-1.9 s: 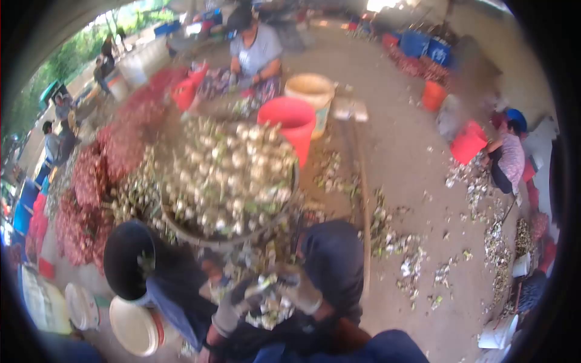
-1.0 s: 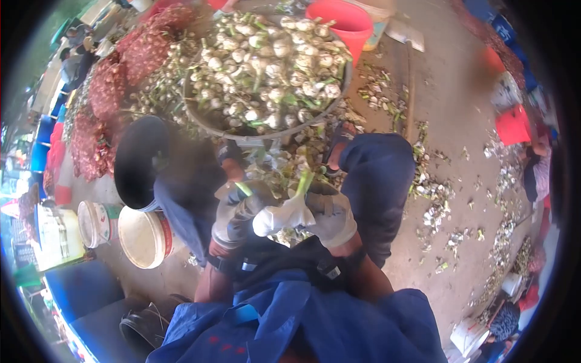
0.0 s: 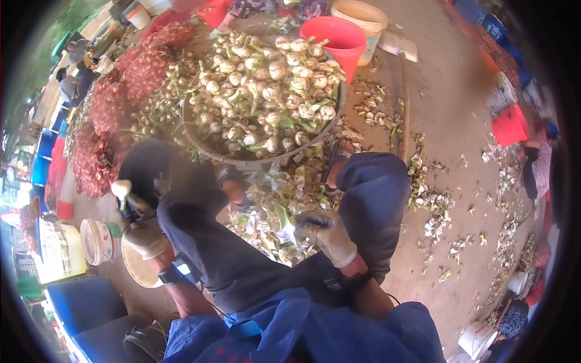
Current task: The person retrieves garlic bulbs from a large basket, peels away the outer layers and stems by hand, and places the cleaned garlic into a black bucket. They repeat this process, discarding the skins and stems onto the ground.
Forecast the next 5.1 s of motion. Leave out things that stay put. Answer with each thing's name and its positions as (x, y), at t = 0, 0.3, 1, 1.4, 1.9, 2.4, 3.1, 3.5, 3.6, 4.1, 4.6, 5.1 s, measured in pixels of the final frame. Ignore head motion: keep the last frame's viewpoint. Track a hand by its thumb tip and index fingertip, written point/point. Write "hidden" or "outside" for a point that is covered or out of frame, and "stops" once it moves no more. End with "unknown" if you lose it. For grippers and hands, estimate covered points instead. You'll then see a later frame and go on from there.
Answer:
garlic bulb: hidden hidden hidden (287, 213) (293, 213) (291, 217) (288, 219) (282, 209) (282, 214) (278, 222) (253, 217) (240, 213)
left hand: (130, 202)/(131, 194) (195, 168)/(197, 159) (271, 145)/(264, 140) (284, 218)/(290, 199) (287, 226)/(293, 207) (296, 224)/(290, 200) (271, 215)/(289, 207) (279, 207)/(293, 205) (270, 206)/(290, 208) (273, 208)/(280, 211) (246, 208)/(245, 202) (230, 211)/(230, 213)
right hand: (299, 225)/(296, 222) (300, 210)/(294, 211) (291, 214)/(289, 210) (299, 208)/(291, 203) (305, 207)/(301, 207) (306, 209)/(303, 209) (307, 210)/(301, 194) (310, 209)/(304, 196) (318, 210)/(307, 198) (310, 211)/(312, 196) (320, 222)/(314, 211) (302, 230)/(306, 218)

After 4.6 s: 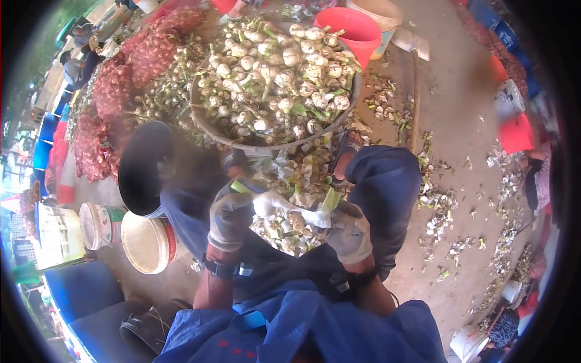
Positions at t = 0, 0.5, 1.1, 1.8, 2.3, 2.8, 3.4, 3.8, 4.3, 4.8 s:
garlic bulb: (264, 204) (250, 200) (258, 212) (143, 207) hidden hidden hidden hidden hidden hidden
garlic bulb: hidden hidden hidden hidden hidden hidden hidden (294, 150) (282, 215) (295, 209)
left hand: (258, 195)/(257, 189) (240, 197)/(240, 200) (257, 211)/(253, 204) (144, 223)/(136, 210) (126, 230)/(128, 220) (246, 93)/(252, 87) (283, 85)/(292, 74) (294, 144)/(293, 149) (289, 227)/(278, 200) (304, 222)/(292, 184)
right hand: (333, 213)/(327, 201) (315, 220)/(319, 208) (306, 207)/(299, 197) (288, 219)/(288, 217) (291, 212)/(289, 207) (291, 209)/(292, 204) (301, 199)/(302, 194) (315, 189)/(312, 178) (288, 208)/(290, 206) (311, 203)/(310, 195)

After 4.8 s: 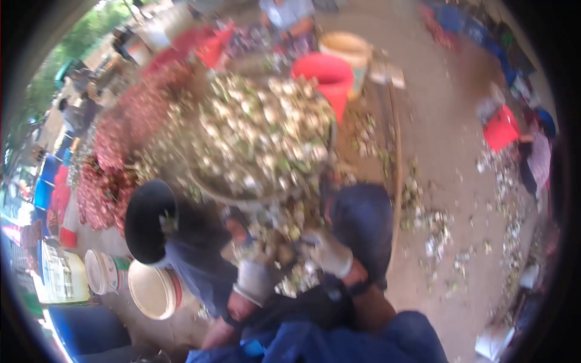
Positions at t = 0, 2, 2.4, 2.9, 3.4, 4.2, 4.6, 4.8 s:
garlic bulb: (282, 253) (279, 247) (277, 258) (259, 252) (198, 227) hidden hidden hidden
left hand: (292, 264)/(278, 233) (265, 235)/(285, 233) (269, 255)/(270, 243) (276, 254)/(269, 245) (188, 235)/(199, 224) (253, 157)/(258, 152) (300, 126)/(291, 123) (293, 128)/(282, 130)
right hand: (297, 247)/(296, 240) (328, 248)/(318, 241) (336, 258)/(310, 243) (340, 246)/(312, 239) (321, 244)/(322, 234) (301, 245)/(298, 236) (301, 239)/(300, 232) (303, 236)/(300, 233)

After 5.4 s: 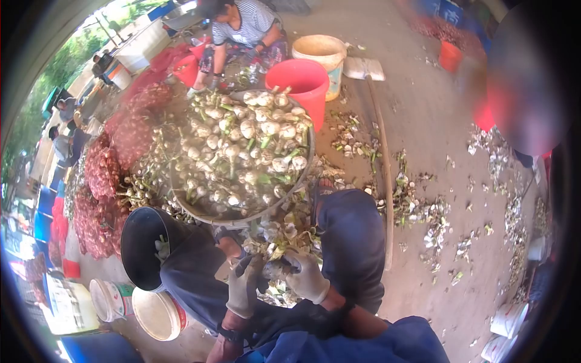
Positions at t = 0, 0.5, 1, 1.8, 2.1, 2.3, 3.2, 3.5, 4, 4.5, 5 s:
garlic bulb: (271, 270) (266, 266) (272, 272) (268, 264) (259, 278) (262, 274) (212, 268) (216, 275) (249, 278) (250, 277) (245, 279)
left hand: (259, 261)/(263, 260) (271, 279)/(259, 255) (278, 286)/(265, 257) (266, 274)/(262, 249) (244, 284)/(268, 262) (242, 270)/(257, 261) (209, 263)/(219, 259) (219, 271)/(213, 264) (239, 286)/(241, 271) (243, 284)/(240, 271) (232, 284)/(234, 275)
right hand: (272, 270)/(274, 255) (277, 258)/(275, 255) (281, 264)/(280, 258) (293, 262)/(286, 253) (299, 264)/(289, 253) (299, 270)/(293, 255) (296, 294)/(288, 277) (276, 299)/(272, 286) (253, 289)/(255, 265) (269, 283)/(265, 261) (284, 267)/(276, 261)

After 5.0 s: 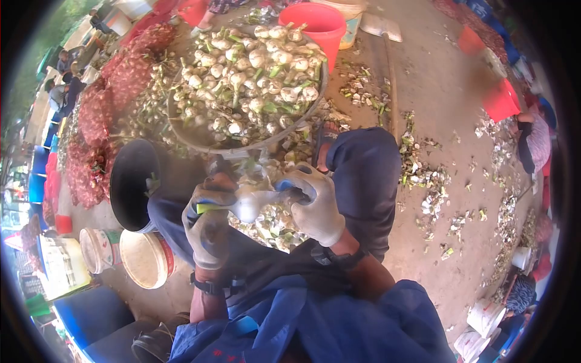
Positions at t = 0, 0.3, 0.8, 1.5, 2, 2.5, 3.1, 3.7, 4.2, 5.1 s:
garlic bulb: (245, 205) (228, 202) (215, 213) (121, 180) hidden hidden hidden hidden hidden hidden
garlic bulb: hidden hidden hidden hidden hidden (252, 103) (260, 140) hidden hidden hidden
left hand: (229, 211)/(233, 199) (210, 211)/(206, 206) (213, 202)/(202, 194) (125, 198)/(123, 191) (236, 111)/(238, 100) (244, 110)/(252, 102) (245, 176)/(251, 165) (206, 135)/(214, 132) (167, 115)/(185, 111) (171, 114)/(191, 110)
right hand: (291, 195)/(282, 186) (302, 196)/(294, 186) (272, 207)/(263, 193) (283, 194)/(279, 184) (286, 170)/(277, 173) (280, 171)/(279, 169) (256, 177)/(260, 159) (297, 160)/(293, 158) (287, 174)/(289, 173) (289, 176)/(287, 170)

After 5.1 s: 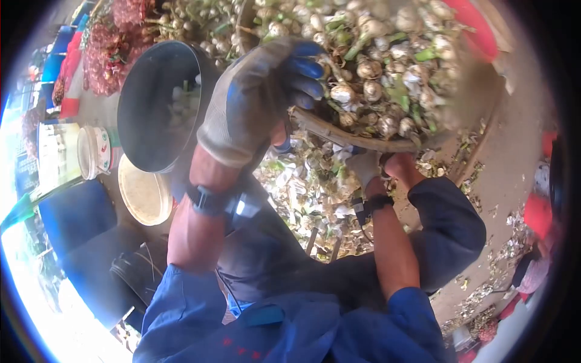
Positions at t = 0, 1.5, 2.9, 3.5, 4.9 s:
garlic bulb: hidden (361, 291) (342, 275) (351, 274) (141, 190)
left hand: (271, 43)/(315, 53) (363, 305)/(364, 268) (314, 261)/(358, 267) (348, 276)/(344, 243) (146, 209)/(144, 192)
right hand: (353, 161)/(354, 151) (371, 293)/(393, 282) (370, 271)/(381, 256) (369, 288)/(375, 274) (353, 253)/(345, 242)

